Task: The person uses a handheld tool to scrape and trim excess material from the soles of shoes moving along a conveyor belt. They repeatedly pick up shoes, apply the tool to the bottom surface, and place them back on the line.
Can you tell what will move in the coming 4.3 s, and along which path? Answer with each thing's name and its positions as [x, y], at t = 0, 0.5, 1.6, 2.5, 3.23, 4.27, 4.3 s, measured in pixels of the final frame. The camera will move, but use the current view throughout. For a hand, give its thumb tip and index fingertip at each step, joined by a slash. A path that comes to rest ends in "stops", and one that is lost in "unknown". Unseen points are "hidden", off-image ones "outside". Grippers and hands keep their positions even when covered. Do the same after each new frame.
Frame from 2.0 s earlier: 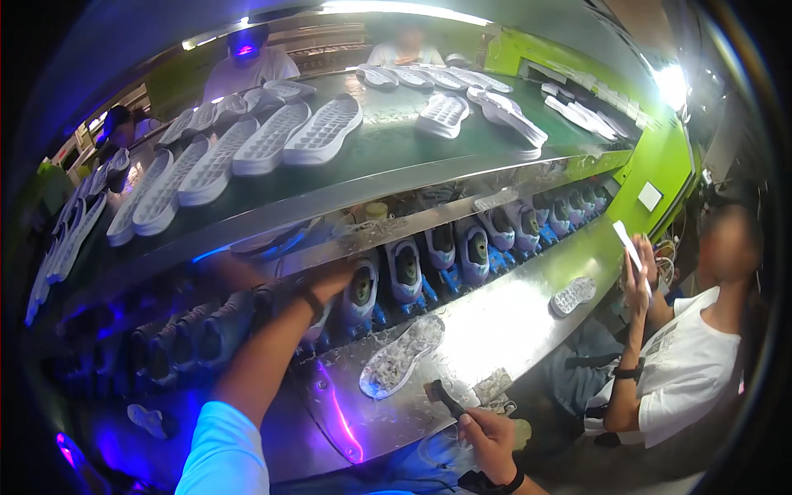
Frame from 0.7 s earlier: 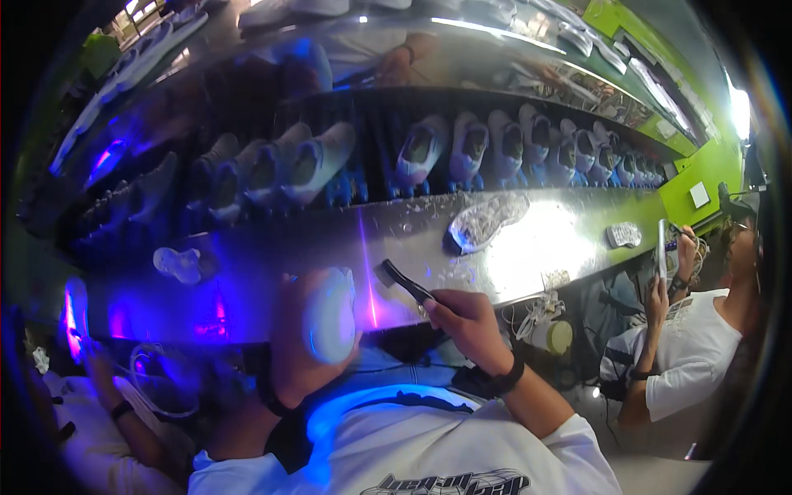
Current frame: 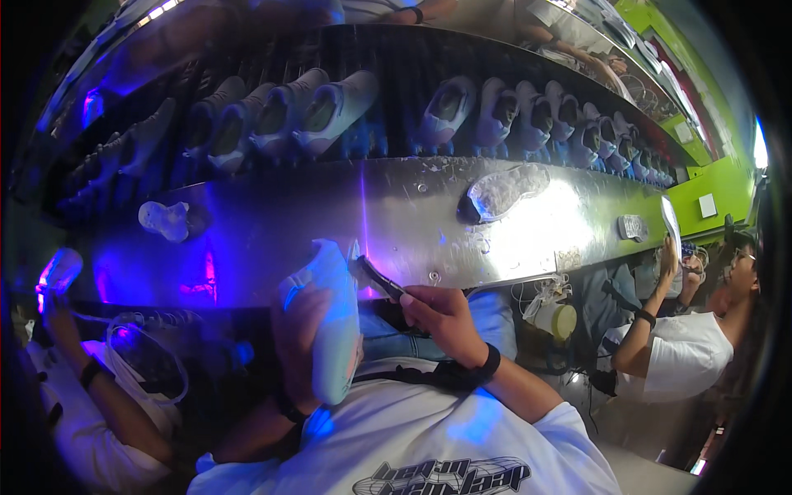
black-handled brush tool: [385, 282] [381, 294] [474, 316] [399, 238] [406, 249] [405, 318] [406, 319]
white sneaker upper on a last: [332, 319] [328, 319] [394, 285] [337, 193] [316, 232] [315, 271] [313, 270]
left hand: [353, 334]/[330, 302] [346, 331]/[326, 300] [387, 303]/[388, 236] [350, 244]/[347, 182] [312, 258]/[286, 179] [294, 282]/[289, 214] [291, 279]/[285, 212]
right hand: [404, 297]/[398, 307] [403, 307]/[401, 312] [496, 339]/[498, 317] [414, 255]/[409, 235] [422, 270]/[417, 258] [440, 334]/[437, 318] [441, 337]/[438, 321]

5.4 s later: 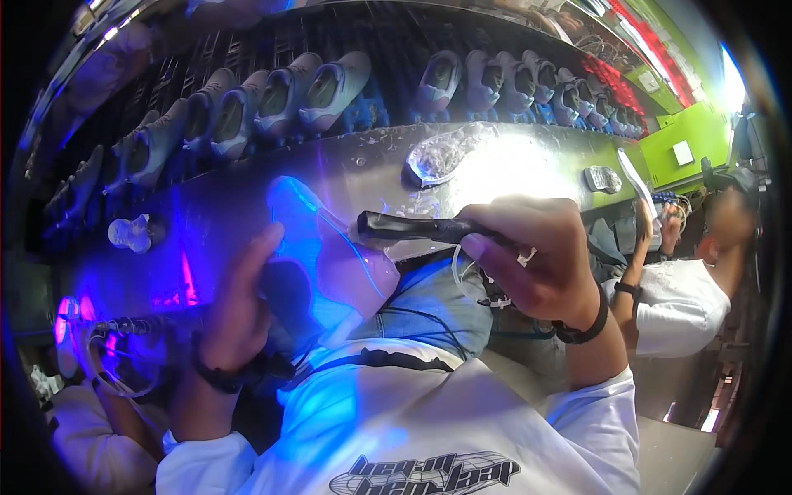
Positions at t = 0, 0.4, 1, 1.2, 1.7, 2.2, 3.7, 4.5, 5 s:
black-handled brush tool: [418, 229] [412, 241] [400, 226] [398, 227] [411, 240] [397, 278] [452, 229] [436, 229] [416, 247]
white sneaker upper on a last: [328, 260] [317, 260] [302, 249] [296, 246] [312, 280] [300, 258] [372, 99] [397, 84] [397, 84]
left hand: [276, 254]/[283, 224] [271, 249]/[273, 220] [258, 259]/[296, 270] [261, 266]/[300, 290] [268, 274]/[296, 264] [256, 252]/[267, 236] [375, 92]/[373, 66] [307, 103]/[306, 77] [271, 104]/[270, 93]
right hand: [474, 249]/[471, 226] [474, 255]/[466, 231] [457, 239]/[444, 204] [447, 241]/[434, 207] [440, 258]/[434, 241] [441, 287]/[439, 269] [454, 255]/[455, 245] [441, 257]/[434, 249] [422, 280]/[417, 272]

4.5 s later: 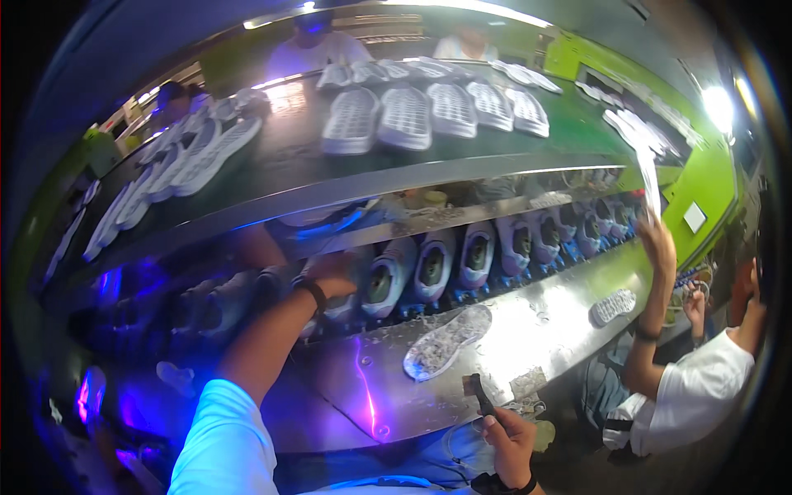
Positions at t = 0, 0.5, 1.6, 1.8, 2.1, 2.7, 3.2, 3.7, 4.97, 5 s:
black-handled brush tool: [481, 397] [466, 417] [341, 423] [330, 421] [326, 437] [320, 465] [324, 487] [344, 469] [313, 423] [316, 423]
white sneaker upper on a last: [344, 287] [338, 292] [283, 460] [285, 468] [283, 469] [280, 467] [283, 458] [297, 445] [260, 376] [260, 375]
left hand: [358, 286]/[354, 258] [328, 290]/[325, 277] [305, 476]/[273, 440] [304, 482]/[274, 458] [303, 484]/[272, 463] [294, 479]/[270, 458] [305, 477]/[272, 442] [304, 458]/[277, 416] [265, 419]/[252, 361] [263, 418]/[248, 358]
right hand: [487, 419]/[481, 413] [472, 442]/[467, 435] [358, 438]/[365, 443] [345, 433]/[353, 438] [339, 447]/[345, 453] [335, 477]/[340, 473] outside/[339, 487] [365, 488]/[363, 472] [320, 435]/[321, 424] [323, 435]/[325, 425]

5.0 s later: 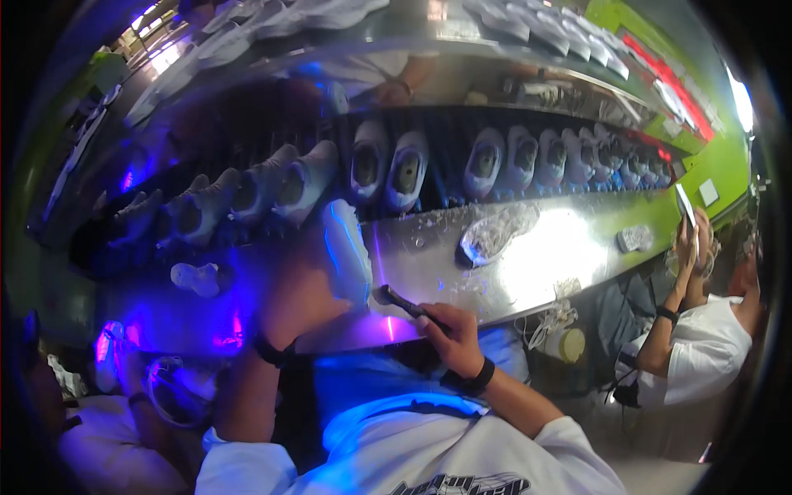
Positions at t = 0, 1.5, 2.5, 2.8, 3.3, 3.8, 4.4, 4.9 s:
black-handled brush tool: [410, 307] [431, 358] [437, 323] [429, 326] [413, 318] [408, 310] [402, 327] [391, 314]
white sneaker upper on a last: [346, 252] [348, 325] [354, 326] [349, 326] [336, 328] [329, 325] [313, 328] [331, 342]
left hand: [351, 305]/[339, 231] [331, 340]/[326, 282] [316, 348]/[318, 295] [314, 349]/[313, 296] [307, 335]/[314, 305] [301, 333]/[336, 355] [293, 341]/[330, 361] [281, 315]/[325, 323]
right hand: [419, 320]/[417, 309] [459, 372]/[453, 353] [488, 339]/[484, 316] [484, 341]/[480, 322] [476, 330]/[464, 303] [455, 324]/[444, 293] [430, 341]/[427, 322] [410, 343]/[414, 328]

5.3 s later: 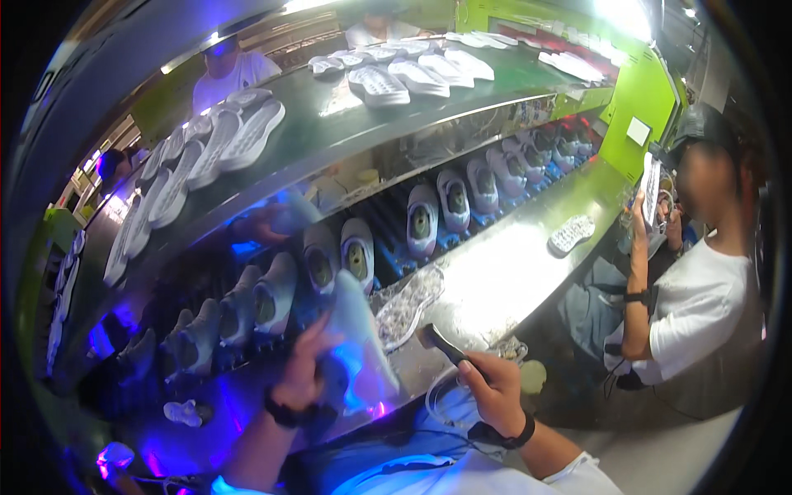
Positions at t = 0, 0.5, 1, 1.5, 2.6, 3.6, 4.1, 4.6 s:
black-handled brush tool: [448, 349] [474, 350] [466, 357] [453, 388] [333, 409] [340, 451] [358, 468] [362, 430]
white sneaker upper on a last: [356, 346] [395, 215] [403, 212] stops
white sneaker upper on a last: [321, 257] [321, 257] [327, 272] [299, 308] [289, 460] [292, 461] [291, 453] [293, 428]
left hand: [342, 334]/[346, 307] [407, 197]/[391, 186] [342, 246]/[329, 234] [269, 290]/[278, 280] [323, 464]/[289, 447] [317, 461]/[292, 448] [324, 451]/[290, 429] [323, 436]/[293, 396]
right hand: [462, 369]/[460, 361] [484, 362]/[482, 366] [475, 372]/[475, 372] [458, 405]/[458, 396] [347, 418]/[353, 420] [358, 460]/[360, 455] [378, 476]/[371, 463] [390, 433]/[377, 420]

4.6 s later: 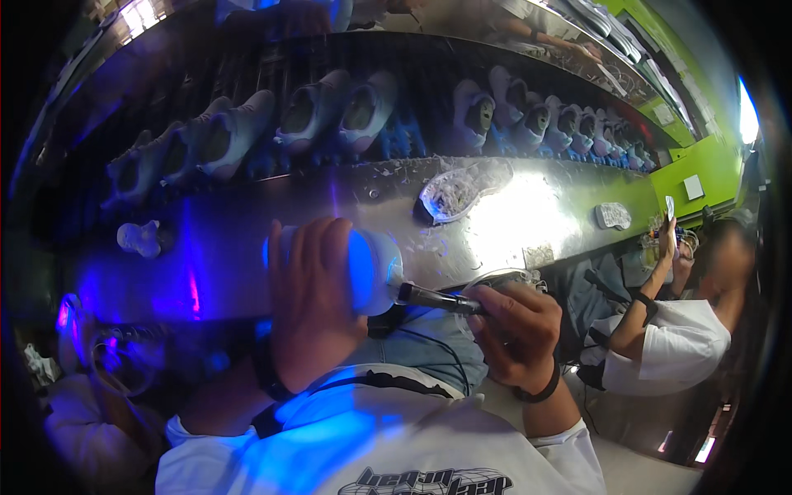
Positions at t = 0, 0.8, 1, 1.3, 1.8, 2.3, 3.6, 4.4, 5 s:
black-handled brush tool: [436, 299] [358, 249] [354, 258] [369, 266] [385, 289] [402, 302] [462, 335] [499, 294] [506, 277]
white sneaker upper on a last: [359, 270] [293, 201] [291, 197] [262, 204] [319, 309] [332, 316] [337, 288] [368, 309] [365, 309]
left hand: [351, 297]/[349, 223] [314, 257]/[304, 197] [305, 262]/[296, 188] [281, 255]/[244, 170] [313, 330]/[292, 244] [321, 349]/[300, 250] [307, 270]/[302, 215] [314, 284]/[326, 261] [345, 332]/[386, 337]
right hand: [471, 314]/[471, 290] [372, 266]/[367, 249] [371, 274]/[369, 258] [386, 287]/[385, 274] [413, 310]/[412, 292] [439, 323]/[435, 304] [505, 344]/[500, 323] [552, 297]/[552, 270] [547, 280]/[545, 250]

